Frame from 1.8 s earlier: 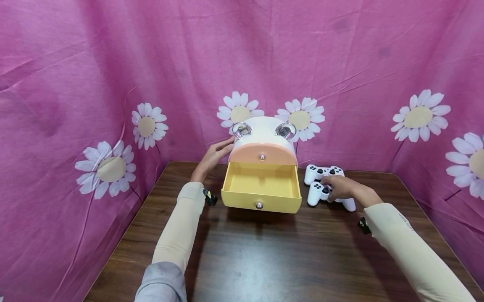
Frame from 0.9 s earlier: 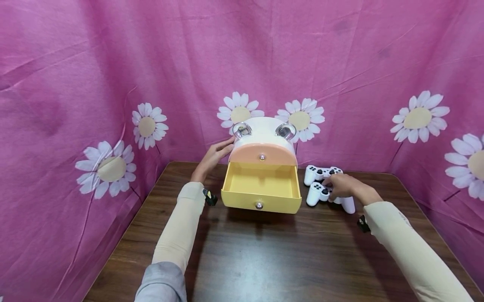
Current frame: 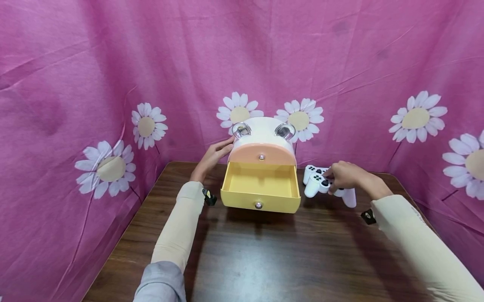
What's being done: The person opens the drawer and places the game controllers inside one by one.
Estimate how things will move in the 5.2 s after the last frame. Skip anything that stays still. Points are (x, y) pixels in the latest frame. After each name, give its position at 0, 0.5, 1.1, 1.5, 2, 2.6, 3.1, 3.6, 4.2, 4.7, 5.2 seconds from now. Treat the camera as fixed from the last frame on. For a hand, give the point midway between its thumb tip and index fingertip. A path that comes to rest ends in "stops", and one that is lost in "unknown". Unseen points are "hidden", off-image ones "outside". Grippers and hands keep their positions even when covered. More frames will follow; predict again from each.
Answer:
white game controller: (330, 186) (331, 178) (331, 173) (328, 171) (317, 167) (300, 165) (283, 165) (272, 168) (264, 175) (263, 179) (262, 180)
right hand: (334, 191) (334, 183) (332, 176) (333, 178) (325, 173) (309, 169) (290, 167) (276, 171) (265, 178) (265, 181) (264, 183)

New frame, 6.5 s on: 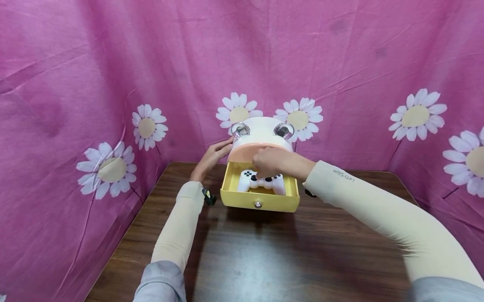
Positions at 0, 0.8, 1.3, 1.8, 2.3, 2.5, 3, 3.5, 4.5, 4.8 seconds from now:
yellow drawer: (259, 192) (259, 192) (259, 192) (259, 192) (259, 192) (260, 192) (260, 191) (261, 184) (261, 173) (261, 172)
right hand: (265, 176) (267, 183) (266, 202) (266, 208) (264, 212) (264, 211) (266, 209) (266, 197) (266, 179) (266, 178)

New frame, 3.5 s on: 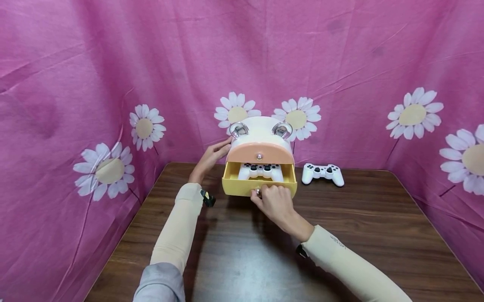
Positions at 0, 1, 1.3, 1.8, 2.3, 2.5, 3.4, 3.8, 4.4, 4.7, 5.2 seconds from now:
yellow drawer: (259, 184) (260, 173) stops
pale green drawer: hidden (256, 185) (256, 185) (256, 185) (256, 185) (258, 185) (258, 184) (258, 186) (259, 190) (258, 194) (258, 199)
right hand: (265, 197) (265, 179) (265, 177) (265, 179) (266, 184) (266, 191) (264, 192) (264, 193) (264, 203) (263, 211) (262, 222)

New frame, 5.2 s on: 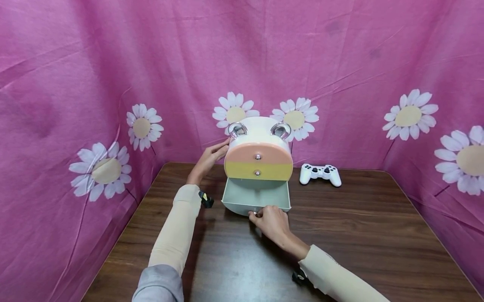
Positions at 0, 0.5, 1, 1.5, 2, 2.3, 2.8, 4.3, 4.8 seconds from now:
right hand: (260, 222) (262, 229) (261, 231) (260, 231) (276, 207) (295, 188) (311, 171) (324, 172) (328, 178)

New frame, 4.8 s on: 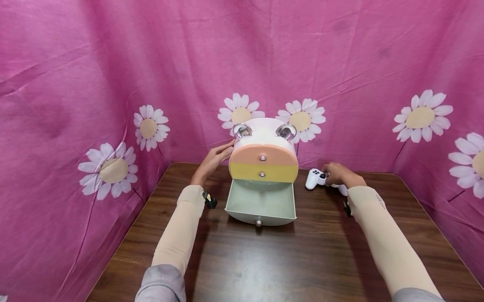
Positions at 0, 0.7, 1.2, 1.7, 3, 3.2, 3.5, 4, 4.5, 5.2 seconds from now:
white game controller: (327, 180) (327, 182) (328, 180) (330, 177) (326, 178) (322, 180) (314, 180) (299, 182) (284, 183) (269, 185)
right hand: (334, 180) (333, 182) (333, 182) (334, 180) (331, 183) (327, 185) (320, 186) (304, 186) (290, 188) (272, 189)

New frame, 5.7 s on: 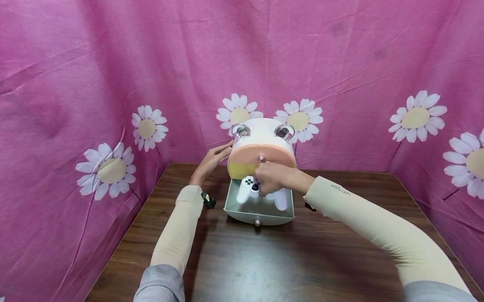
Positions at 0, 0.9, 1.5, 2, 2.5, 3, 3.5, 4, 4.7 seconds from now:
white game controller: (262, 190) (260, 198) stops
right hand: (267, 192) (264, 202) (264, 202) (263, 197) (266, 206) (267, 225) (264, 230) (264, 230) (268, 221)

